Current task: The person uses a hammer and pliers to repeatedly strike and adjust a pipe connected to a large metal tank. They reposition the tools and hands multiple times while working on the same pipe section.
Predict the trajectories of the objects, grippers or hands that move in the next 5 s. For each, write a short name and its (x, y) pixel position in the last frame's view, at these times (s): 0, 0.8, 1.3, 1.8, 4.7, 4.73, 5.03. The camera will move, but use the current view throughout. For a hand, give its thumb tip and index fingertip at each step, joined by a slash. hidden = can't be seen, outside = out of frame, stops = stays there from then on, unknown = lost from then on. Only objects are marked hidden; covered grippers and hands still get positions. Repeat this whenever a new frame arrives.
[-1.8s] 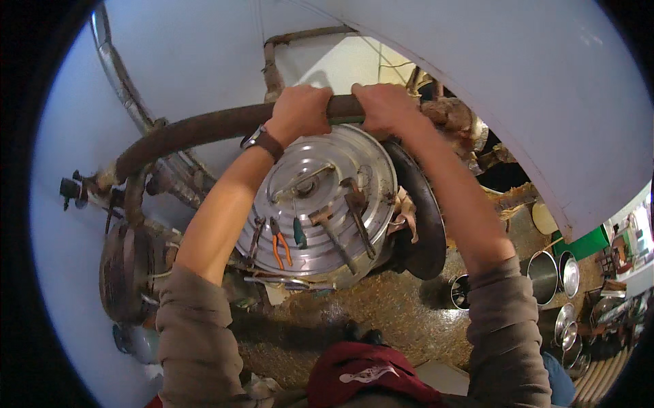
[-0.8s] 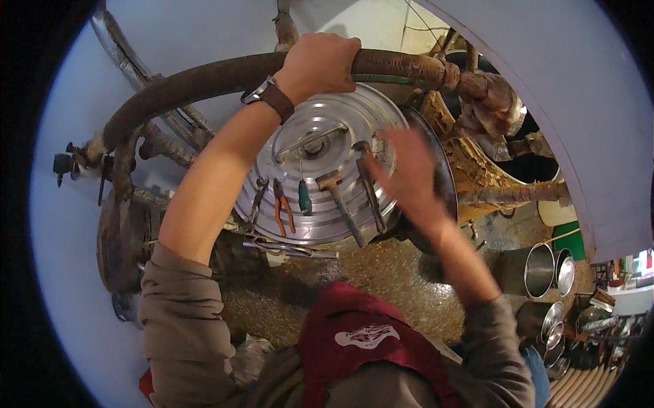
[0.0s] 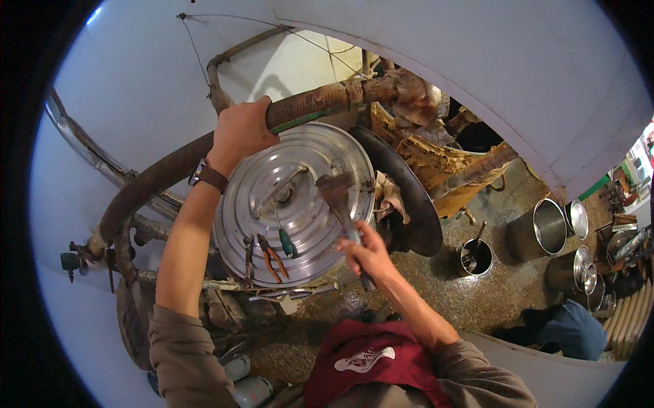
small sledge hammer: (345, 218) (384, 138) (418, 148) (389, 146) (426, 334) (424, 332) (419, 320)
brown hose pipe with green stripe: (208, 146) (203, 149) (204, 148) (203, 147) (215, 117) stops
left hand: (269, 132)/(263, 115) (270, 134)/(262, 113) (266, 135)/(260, 112) (263, 134)/(260, 112) (229, 131)/(229, 92) stops
right hand: (347, 240)/(345, 227) (385, 154)/(374, 152) (398, 158)/(388, 162) (382, 158)/(378, 165) (423, 341)/(418, 343) (421, 338)/(416, 341) (416, 322)/(411, 323)

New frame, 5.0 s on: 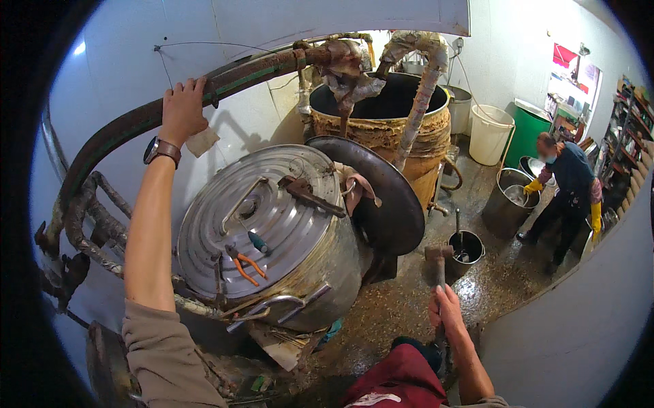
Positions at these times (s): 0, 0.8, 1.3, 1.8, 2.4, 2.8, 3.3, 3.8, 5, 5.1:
small sledge hammer: (439, 277) (339, 87) (321, 87) (352, 91) (343, 91) (338, 98) (323, 104) (344, 108) (342, 98) (338, 96)
brown hose pipe with green stripe: (187, 100) (173, 113) (175, 107) (174, 107) (171, 110) (172, 109) (173, 110) (170, 110) (175, 107) (172, 112)
left hand: (196, 116)/(201, 77) (186, 116)/(191, 93) (189, 112)/(193, 93) (187, 114)/(192, 93) (186, 118)/(189, 94) (186, 116)/(189, 95) (185, 115)/(190, 91) (184, 117)/(189, 94) (191, 118)/(192, 92) (179, 122)/(181, 95)
right hand: (438, 286)/(433, 292) (342, 94)/(326, 103) (323, 95)/(319, 109) (346, 94)/(338, 105) (338, 97)/(330, 107) (334, 102)/(327, 114) (323, 114)/(321, 125) (337, 109)/(327, 123) (343, 109)/(332, 118) (343, 104)/(330, 113)

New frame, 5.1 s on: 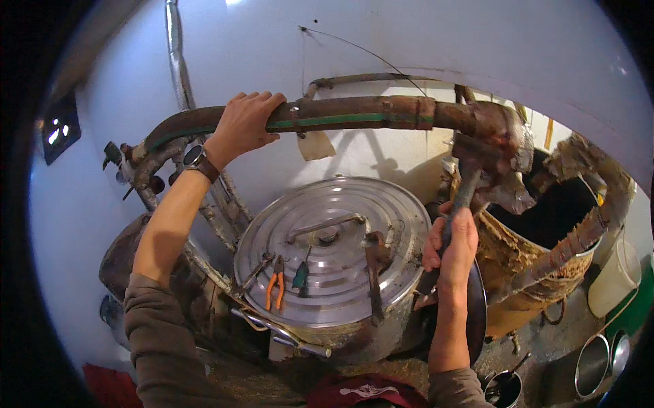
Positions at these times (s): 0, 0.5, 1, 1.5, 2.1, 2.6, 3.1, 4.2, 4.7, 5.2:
small sledge hammer: (465, 191) (491, 180) (456, 157) (478, 173) (491, 175) (431, 161) (470, 167) (421, 257) (414, 273) (454, 273)
brown hose pipe with green stripe: (264, 118) (270, 117) (273, 117) (273, 117) (275, 116) (271, 115) (271, 117) (271, 116) (282, 115) (280, 116)
left hand: (272, 130)/(278, 104) (259, 127)/(264, 106) (259, 124)/(263, 105) (258, 123)/(263, 103) (257, 123)/(262, 104) (255, 126)/(262, 105) (256, 124)/(261, 103) (262, 138)/(276, 99) (424, 124)/(418, 97) (428, 121)/(428, 100)
right hand: (463, 207)/(443, 208) (487, 187)/(464, 185) (456, 165)/(439, 180) (470, 164)/(449, 178) (489, 176)/(467, 181) (431, 176)/(421, 194) (459, 174)/(445, 187) (413, 269)/(411, 263) (407, 286)/(406, 276) (442, 296)/(432, 298)

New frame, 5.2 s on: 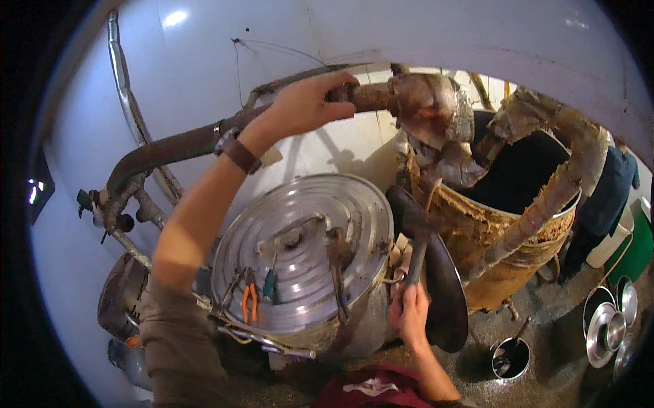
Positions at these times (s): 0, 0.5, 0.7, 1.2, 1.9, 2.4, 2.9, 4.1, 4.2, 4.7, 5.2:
small sledge hammer: (417, 257) (402, 160) (377, 144) (398, 141) (381, 143) (384, 221) (361, 255) (355, 255) stops
left hand: (351, 109)/(350, 86) (276, 132)/(283, 96) (248, 141)/(247, 114) (249, 140)/(249, 114) (250, 141)/(249, 114) (288, 135)/(285, 92) (298, 128)/(295, 104) (314, 135)/(307, 105) (316, 132)/(309, 107) (314, 138)/(306, 112) (317, 126)/(306, 102)
right hand: (408, 283)/(399, 286) (404, 199)/(382, 215) (377, 173)/(358, 189) (386, 168)/(369, 186) (379, 167)/(365, 191) (381, 256)/(374, 273) (356, 262)/(356, 278) (377, 95)/(369, 88) (378, 95)/(370, 89) (376, 101)/(370, 92) (385, 108)/(381, 96)

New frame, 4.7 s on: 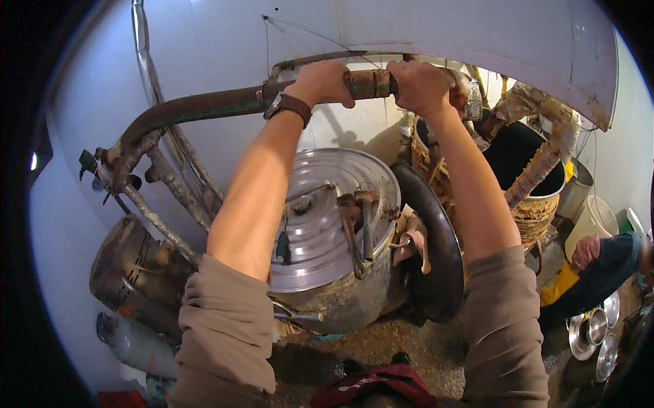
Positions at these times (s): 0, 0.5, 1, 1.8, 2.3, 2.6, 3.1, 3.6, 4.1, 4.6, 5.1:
brown hose pipe with green stripe: (241, 101) (244, 98) (244, 94) (246, 97) (244, 96) (243, 96) (241, 97) (247, 90) (215, 94) (215, 94) (224, 87)
left hand: (347, 106)/(339, 86) (349, 97)/(343, 76) (345, 90)/(338, 72) (350, 98)/(344, 83) (340, 105)/(343, 77) (214, 132)/(224, 82) (182, 112)/(179, 94) (186, 106)/(186, 92) (193, 103)/(195, 92) (192, 105)/(194, 93) (201, 102)/(203, 92)
right hand: (401, 83)/(397, 75) (407, 90)/(403, 81) (400, 88)/(399, 80) (407, 85)/(401, 75) (408, 85)/(402, 74) (406, 87)/(399, 69) (325, 104)/(306, 70) (311, 90)/(300, 70) (263, 111)/(248, 78) (268, 96)/(251, 76) (277, 89)/(261, 69)

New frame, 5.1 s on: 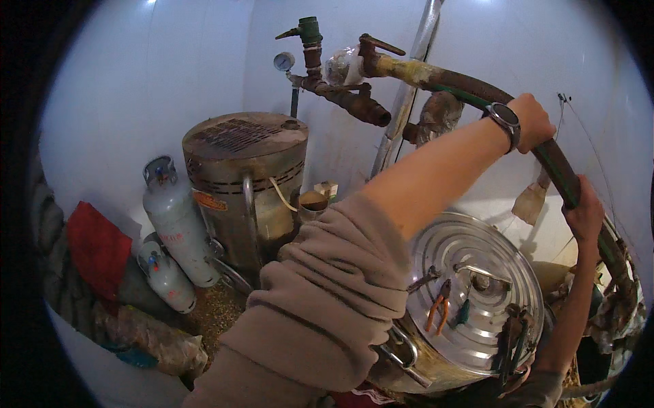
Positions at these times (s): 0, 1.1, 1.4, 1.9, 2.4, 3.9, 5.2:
brown hose pipe with green stripe: (547, 151) (551, 152) (553, 153) (548, 157) (550, 158) (556, 177) (544, 151)
rusty pipe wrench: (507, 341) (507, 341) (507, 341) (507, 341) (504, 344) (518, 335) (494, 326)
left hand: (525, 140)/(533, 134) (532, 148)/(534, 141) (533, 148)/(534, 141) (520, 132)/(530, 125) (506, 112)/(532, 105) (509, 124)/(528, 117) (523, 141)/(533, 132)
right hand: (572, 200)/(578, 173) (568, 206)/(575, 178) (569, 204)/(577, 177) (554, 267)/(569, 243) (508, 366)/(515, 370) (517, 342)/(513, 347) (508, 351)/(528, 340)

